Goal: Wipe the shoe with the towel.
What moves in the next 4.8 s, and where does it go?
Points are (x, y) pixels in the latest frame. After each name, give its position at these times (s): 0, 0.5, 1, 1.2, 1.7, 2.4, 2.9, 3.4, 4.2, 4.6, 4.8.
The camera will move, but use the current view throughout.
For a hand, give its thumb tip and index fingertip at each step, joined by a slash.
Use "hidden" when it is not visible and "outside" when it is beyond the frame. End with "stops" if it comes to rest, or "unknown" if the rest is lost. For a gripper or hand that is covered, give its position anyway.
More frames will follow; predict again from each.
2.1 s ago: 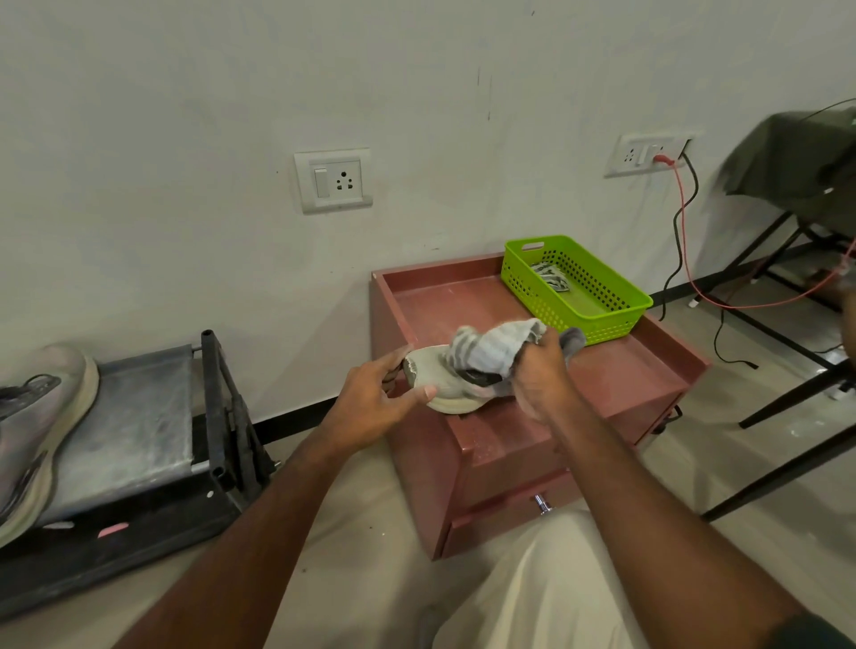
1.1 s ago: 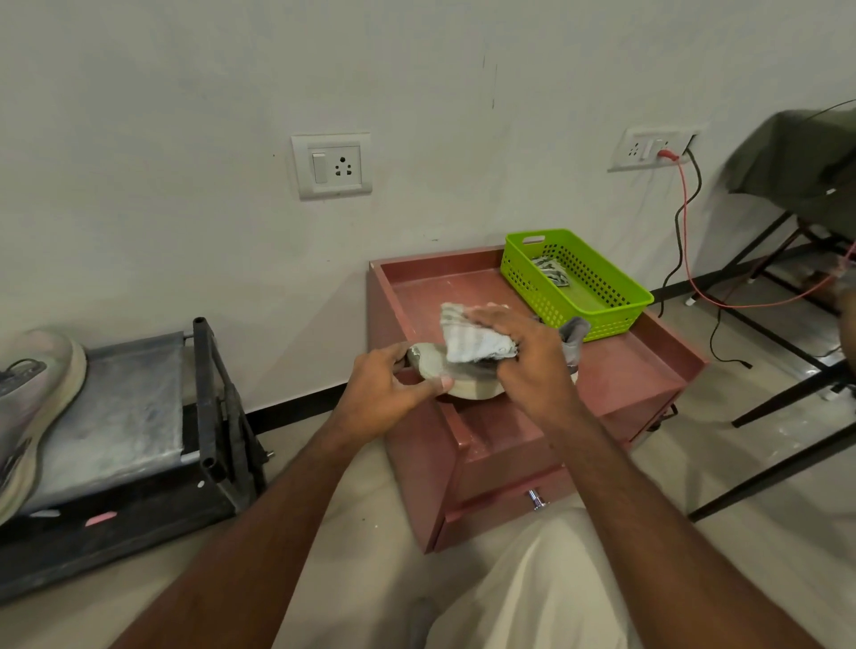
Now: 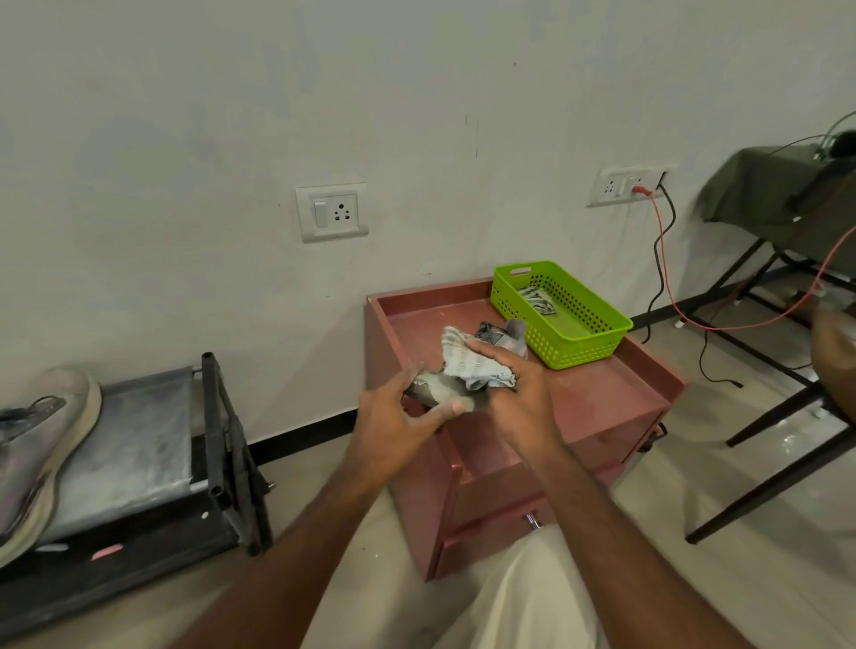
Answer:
grey sneaker: (465, 375) (473, 376) (469, 361) (469, 348) (466, 353) (419, 360) (416, 363) (422, 360) (450, 376) (445, 380) (446, 369)
striped towel: (475, 360) (471, 383) (512, 361) (461, 376) (465, 368) (475, 365) (452, 362) (484, 359) (517, 376) (467, 347) (430, 376)
left hand: (467, 407)/(435, 368) (457, 405)/(438, 391) (438, 368)/(416, 388) (420, 352)/(410, 377) (438, 335)/(417, 353) (377, 335)/(365, 347) (373, 339)/(368, 356) (371, 337)/(364, 353) (404, 376)/(387, 355) (414, 361)/(386, 354) (390, 358)/(372, 358)
right hand: (482, 390)/(465, 344) (491, 389)/(473, 359) (521, 392)/(508, 351) (479, 394)/(461, 350) (471, 386)/(462, 346) (490, 388)/(484, 354) (475, 385)/(453, 341) (498, 386)/(483, 336) (526, 398)/(519, 357) (478, 387)/(465, 335) (469, 385)/(453, 355)

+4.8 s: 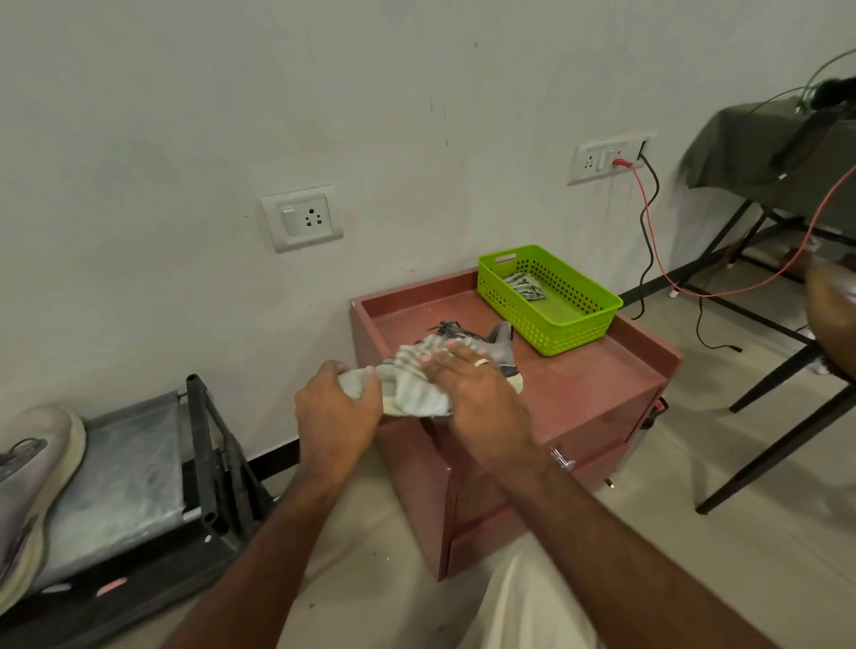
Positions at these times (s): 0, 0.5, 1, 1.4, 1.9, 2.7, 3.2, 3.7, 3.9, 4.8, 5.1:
grey sneaker: (431, 371) (428, 377) (428, 375) (430, 370) (420, 375) (439, 382) (422, 379) (412, 373) (405, 371) (402, 376) (396, 372)
striped towel: (416, 379) (469, 359) (495, 351) (421, 382) (436, 376) (456, 399) (469, 351) (465, 348) (460, 351) (464, 359) (383, 408)
left hand: (371, 366)/(354, 367) (362, 370)/(353, 372) (354, 364)/(347, 366) (354, 365)/(350, 368) (352, 371)/(349, 371) (387, 434)/(414, 408) (377, 432)/(386, 396) (372, 431)/(379, 398) (349, 420)/(361, 391) (347, 402)/(363, 386) (334, 402)/(344, 387)
right hand: (456, 385)/(438, 356) (486, 375)/(473, 350) (520, 373)/(506, 339) (463, 383)/(440, 357) (458, 385)/(439, 357) (473, 420)/(457, 371) (480, 374)/(474, 333) (492, 368)/(479, 331) (472, 372)/(460, 333) (478, 369)/(467, 341) (412, 407)/(376, 375)

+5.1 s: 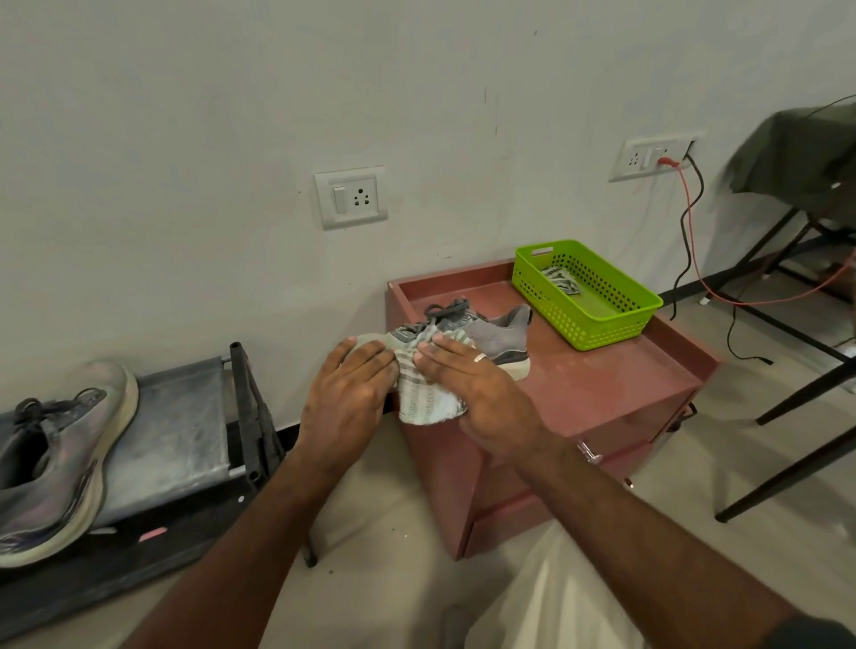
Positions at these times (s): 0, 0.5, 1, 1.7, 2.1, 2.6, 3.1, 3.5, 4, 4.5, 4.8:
grey sneaker: (441, 351) (432, 351) (435, 355) (437, 356) (438, 353) (411, 345) (419, 345) (413, 356) stops
striped towel: (428, 384) (463, 351) (506, 342) (458, 366) (502, 341) (469, 339) (547, 320) (524, 353) (514, 328) (547, 355) (460, 371)
left hand: (381, 374)/(391, 362) (383, 380)/(396, 363) (382, 380)/(394, 366) (378, 394)/(393, 375) (379, 389)/(392, 372) (381, 378)/(414, 344) (401, 392)/(421, 348) (400, 416)/(414, 362) (401, 416)/(413, 366) (402, 419)/(418, 371) (406, 407)/(422, 369)
right hand: (455, 386)/(423, 352) (475, 370)/(457, 340) (527, 349)/(513, 319) (491, 364)/(472, 340) (514, 355)/(507, 317) (465, 361)/(474, 319) (536, 341)/(539, 300) (537, 374)/(524, 334) (533, 359)/(527, 294) (541, 354)/(535, 337) (476, 372)/(451, 347)

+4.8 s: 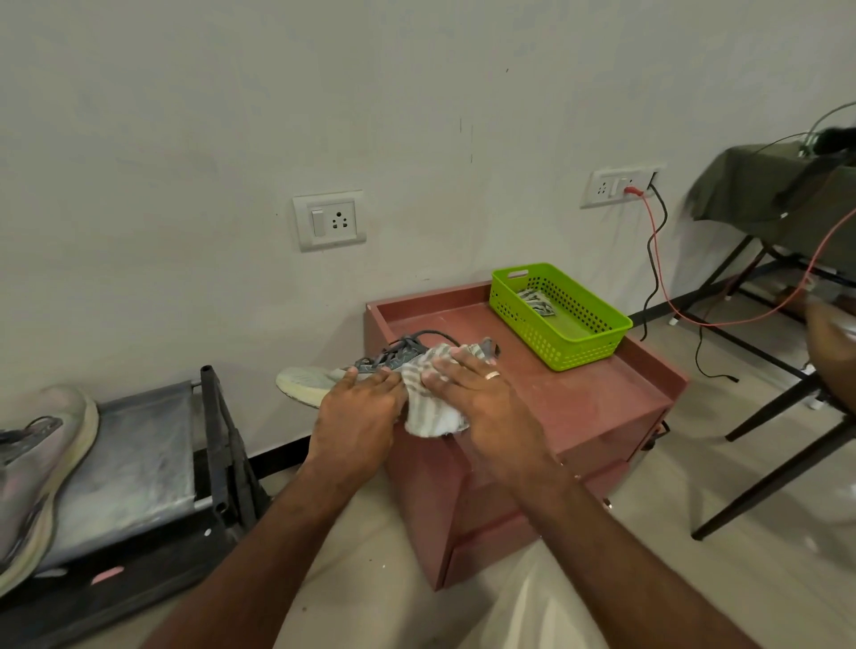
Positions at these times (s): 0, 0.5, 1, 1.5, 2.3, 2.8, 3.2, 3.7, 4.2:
grey sneaker: (393, 375) (394, 381) (389, 382) (390, 386) (401, 377) (404, 375) (413, 377) (483, 369) (485, 347)
striped towel: (436, 393) (475, 364) (505, 357) (485, 361) (474, 372) (461, 378) (487, 360) (561, 407) (532, 374)
left hand: (382, 430)/(399, 392) (384, 447)/(399, 398) (383, 450)/(390, 400) (388, 422)/(392, 378) (401, 428)/(424, 387) (375, 413)/(391, 376) (384, 427)/(393, 384) (427, 393)/(437, 350) (503, 406)/(432, 309)
right hand: (452, 394)/(427, 369) (494, 392)/(482, 351) (523, 384)/(525, 324) (483, 395)/(465, 381) (464, 409)/(467, 361) (458, 403)/(454, 360) (517, 398)/(495, 344) (539, 382)/(532, 369) (503, 381)/(497, 351)

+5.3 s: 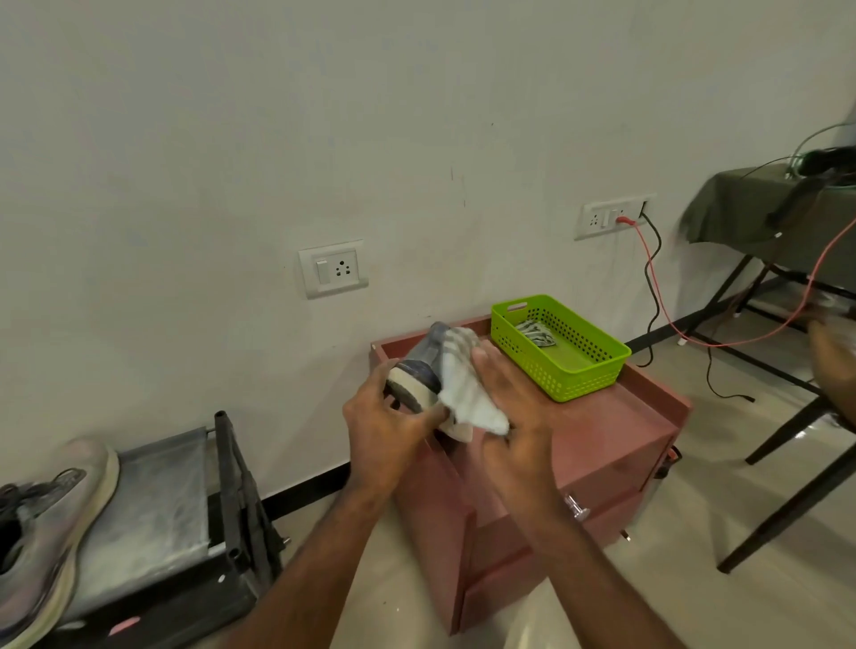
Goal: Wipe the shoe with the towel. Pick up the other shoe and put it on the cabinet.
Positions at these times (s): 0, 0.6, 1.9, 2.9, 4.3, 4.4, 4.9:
grey sneaker: (425, 371) (456, 387) (402, 391) (437, 402) (486, 369) stops
striped towel: (465, 383) (526, 385) (460, 409) (492, 431) (578, 429) stops
left hand: (443, 400)/(414, 365) (459, 438)/(433, 371) (419, 433)/(376, 394) (464, 446)/(416, 419) (446, 396)/(439, 404) (401, 408)/(393, 420) outside
right hand: (456, 409)/(461, 362) (531, 427)/(529, 366) (470, 442)/(464, 387) (492, 434)/(480, 422) (516, 415)/(510, 397) (460, 432)/(451, 413) (120, 573)/(104, 554)

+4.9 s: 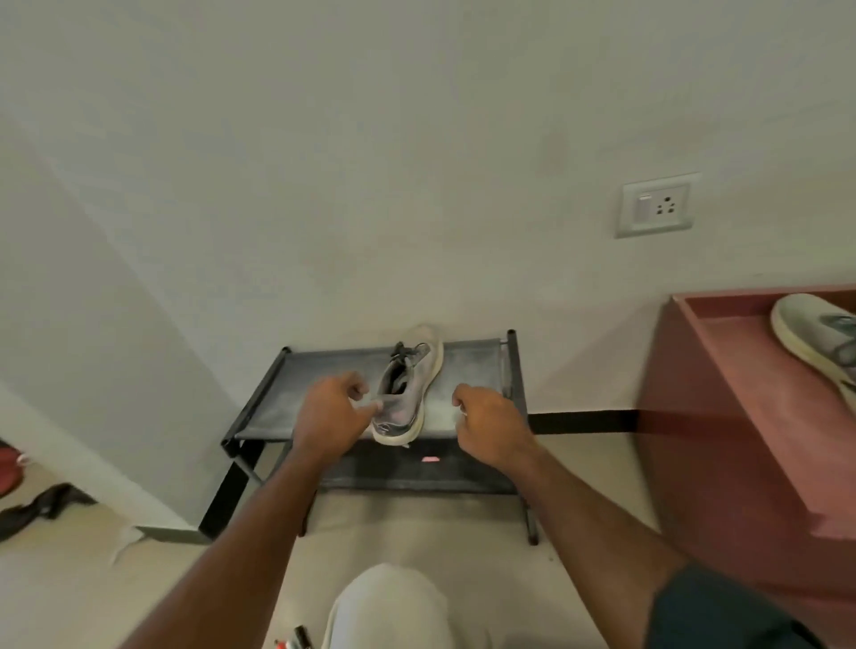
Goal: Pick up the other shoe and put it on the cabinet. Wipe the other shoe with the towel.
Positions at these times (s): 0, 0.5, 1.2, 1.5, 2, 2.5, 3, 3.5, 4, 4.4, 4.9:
striped towel: outside outside outside outside outside outside outside (779, 369) (841, 370) (792, 415) (769, 379)
grey sneaker: (407, 385) (408, 384) (697, 354) (772, 363) (774, 365) (770, 365) (761, 369) (768, 358) (762, 376) (774, 372) (762, 358)
left hand: (382, 405)/(369, 399) (403, 416)/(394, 406) (691, 384)/(680, 378) (808, 412)/(764, 391) (809, 412)/(761, 388) (789, 401)/(749, 383) (767, 390)/(738, 375) (722, 373)/(726, 375) (722, 373)/(719, 380) (707, 368)/(708, 378) (716, 350)/(722, 366)
right hand: (464, 421)/(454, 405) (445, 420)/(437, 403) (770, 396)/(747, 373) (827, 414)/(812, 381) outside outside outside (798, 415)/(764, 363) (847, 409)/(838, 353) (823, 447)/(779, 412) (766, 414)/(737, 370)

